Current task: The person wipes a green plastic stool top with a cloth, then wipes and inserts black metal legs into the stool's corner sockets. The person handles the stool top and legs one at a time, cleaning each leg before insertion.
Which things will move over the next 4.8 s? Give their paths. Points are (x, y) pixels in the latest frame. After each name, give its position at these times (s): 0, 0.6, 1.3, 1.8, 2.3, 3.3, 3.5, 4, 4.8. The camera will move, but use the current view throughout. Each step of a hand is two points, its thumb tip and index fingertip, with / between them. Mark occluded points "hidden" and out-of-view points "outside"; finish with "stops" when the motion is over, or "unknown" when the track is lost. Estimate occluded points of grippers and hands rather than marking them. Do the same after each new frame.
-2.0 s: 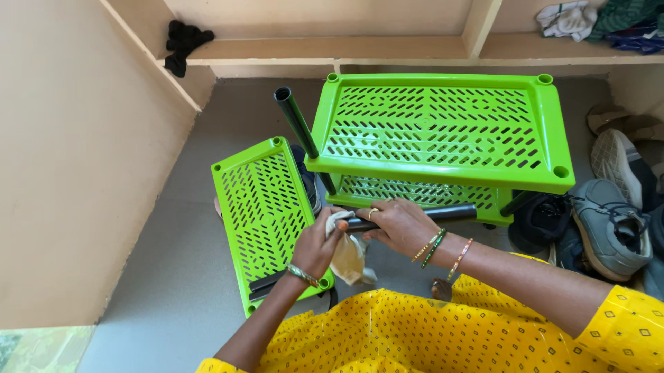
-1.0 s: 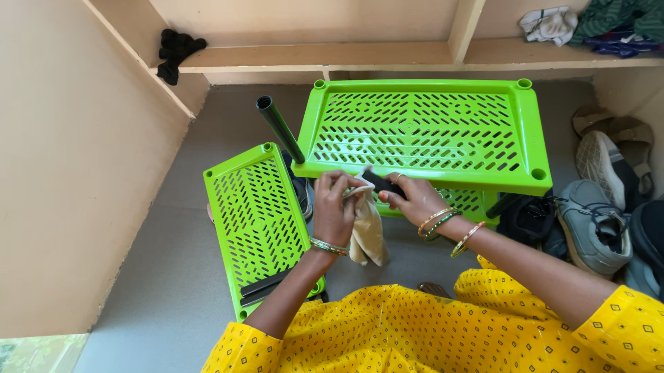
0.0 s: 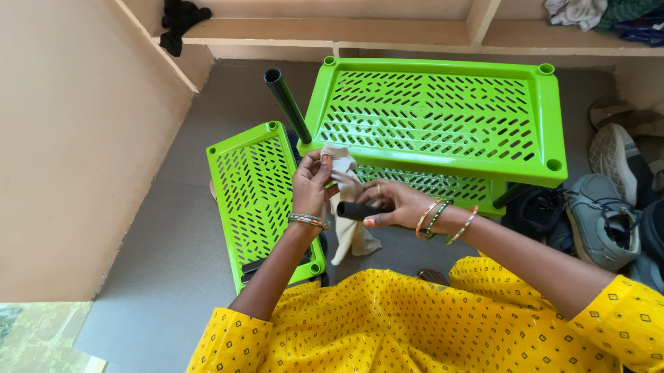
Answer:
black tube leg: (382, 214) (389, 189) (389, 195) (393, 198) (401, 195) (367, 198) (375, 180) (408, 156) (376, 169)
off-white cleaning cloth: (348, 202) (363, 213) (373, 216) (359, 225) (346, 215) (352, 214) (360, 168) (396, 182) (373, 196)
left hand: (327, 156)/(331, 156) (362, 211)/(347, 178) (327, 205)/(325, 198) (320, 203)/(318, 202) (331, 211)/(317, 210) (352, 170)/(344, 167) (367, 167)/(350, 152) (400, 154)/(396, 140) (381, 184)/(370, 155)
right hand: (365, 226)/(357, 208) (381, 184)/(368, 167) (373, 199)/(364, 182) (377, 199)/(367, 182) (377, 191)/(375, 175) (361, 189)/(365, 153) (372, 175)/(379, 146) (408, 153)/(430, 125) (393, 172)/(387, 145)

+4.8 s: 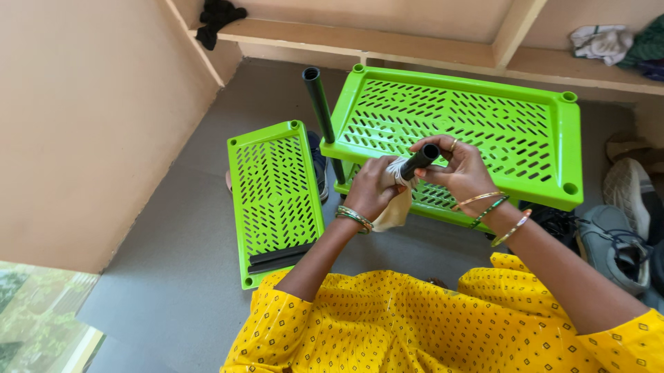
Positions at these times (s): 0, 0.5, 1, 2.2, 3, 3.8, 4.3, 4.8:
black tube leg: (402, 173) (388, 182) (389, 188) (425, 184) (426, 196) (416, 191) (415, 190) (418, 178)
off-white cleaning cloth: (394, 199) (376, 223) (400, 221) (402, 185) (405, 182) (395, 196) (391, 208) (406, 210)
left hand: (403, 189)/(396, 160) (388, 193)/(379, 171) (398, 200)/(383, 176) (395, 161)/(394, 150) (404, 161)/(402, 152) (399, 159)/(391, 154) (388, 160)/(396, 156) (427, 185)/(413, 163)
right hand: (418, 177)/(416, 151) (408, 176)/(407, 154) (401, 179)/(393, 156) (424, 177)/(423, 148) (420, 184)/(415, 150) (410, 180)/(409, 150) (410, 185)/(404, 161) (421, 163)/(412, 137)

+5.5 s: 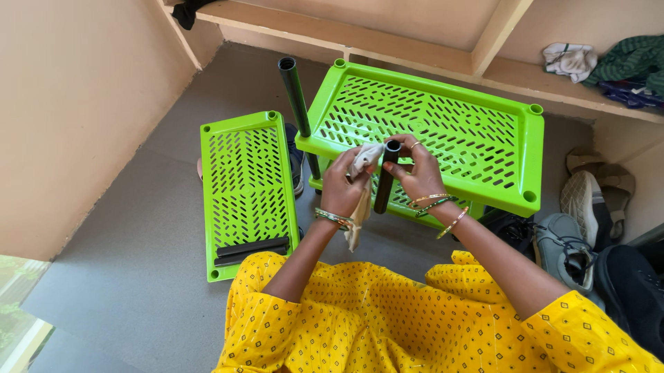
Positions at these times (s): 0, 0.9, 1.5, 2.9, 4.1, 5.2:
black tube leg: (386, 179) (397, 153) (395, 155) (399, 138) (388, 136) (484, 165)
off-white cleaning cloth: (361, 192) (362, 193) (367, 204) (369, 211) (357, 225) (357, 225)
left hand: (371, 170)/(364, 150) (367, 169)/(355, 147) (372, 168)/(379, 159) (360, 171)/(371, 167) (361, 184)/(340, 149) (466, 190)/(468, 171)
right hand: (385, 167)/(387, 144) (390, 161)/(397, 139) (390, 167)/(388, 142) (376, 182)/(375, 158) (397, 163)/(401, 141) (531, 158)/(543, 148)

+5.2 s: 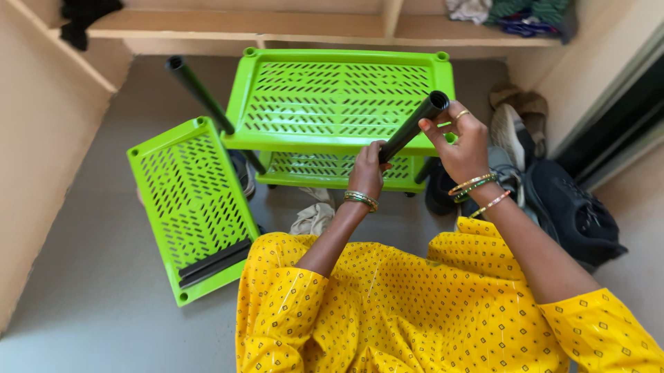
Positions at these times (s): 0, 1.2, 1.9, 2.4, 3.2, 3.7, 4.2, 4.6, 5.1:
black tube leg: (408, 132) (660, 21) (640, 46) (602, 64) (371, 173) stops
black tube leg: (215, 257) (215, 257) (215, 257) (215, 257) (215, 257) (215, 257) (215, 257) (215, 257) (200, 269)
left hand: (386, 162)/(383, 144) (460, 138)/(459, 120) (467, 141)/(461, 129) (463, 144)/(459, 128) (383, 172)/(381, 156) (260, 219)/(249, 209) (203, 245)/(190, 239) (219, 263)/(220, 257) (220, 255)/(221, 255)
right hand: (422, 121)/(431, 109) (479, 115)/(491, 101) (477, 124)/(492, 108) (471, 127)/(491, 112) (384, 176)/(391, 152) (263, 221)/(271, 202) (207, 244)/(209, 226) (222, 237)/(217, 232) (212, 240)/(209, 237)

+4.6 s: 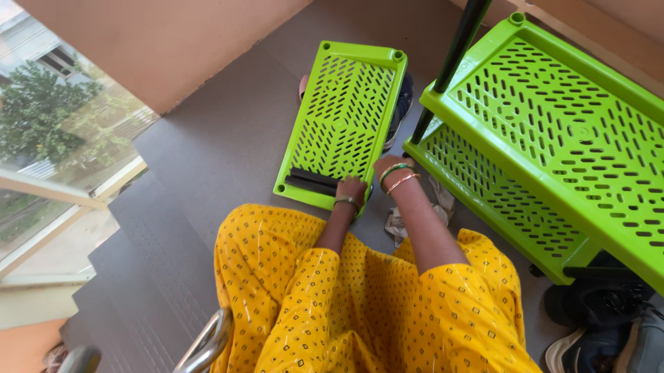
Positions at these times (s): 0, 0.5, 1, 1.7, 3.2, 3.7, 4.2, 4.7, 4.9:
black tube leg: (320, 178) (326, 179) (375, 142) (457, 158) (427, 128) (418, 137) (435, 136) (444, 138) (425, 150)
off-white cleaning cloth: (399, 223) (399, 223) (399, 223) (399, 223) (419, 152) (399, 161) (404, 174) (408, 162) (409, 147)
left hand: (360, 194)/(363, 189) (363, 187)/(363, 187) (376, 145)/(379, 141) (443, 166)/(435, 165) (421, 107)/(424, 106) (407, 96)/(410, 88) (439, 120)/(426, 112) (406, 84)/(412, 89) (399, 87)/(411, 86)
right hand: (384, 178)/(381, 169) (378, 175)/(376, 170) (408, 179)/(407, 160) (471, 173)/(482, 165) (425, 142)/(447, 126) (420, 158)/(435, 131) (438, 157)/(454, 127) (445, 143)/(469, 113) (436, 140)/(460, 110)

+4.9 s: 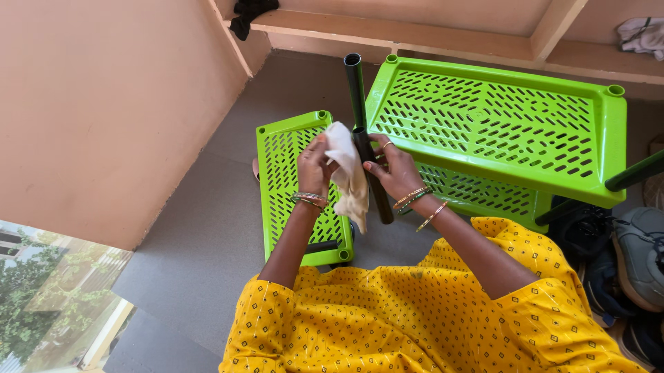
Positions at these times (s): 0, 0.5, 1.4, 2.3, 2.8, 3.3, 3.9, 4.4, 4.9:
black tube leg: (373, 176) (379, 166) (375, 169) (373, 169) (371, 164) (371, 163) (376, 163) (383, 164) (367, 165)
off-white cleaning cloth: (349, 176) (361, 192) (364, 200) (362, 198) (363, 190) (357, 208) (364, 182) (342, 179) (369, 212)
left hand: (322, 139)/(330, 134) (351, 148)/(354, 140) (364, 160)/(364, 159) (367, 161)/(366, 158) (374, 176)/(366, 153) (366, 190)/(363, 172) (379, 180)/(373, 160) (336, 172)/(323, 156) (371, 206)/(368, 180)
right hand: (366, 163)/(372, 136) (373, 164)/(367, 132) (372, 161)/(372, 132) (369, 153)/(372, 134) (370, 153)/(368, 135) (377, 149)/(371, 131) (376, 146)/(388, 138) (388, 150)/(390, 132) (375, 155)/(370, 136)

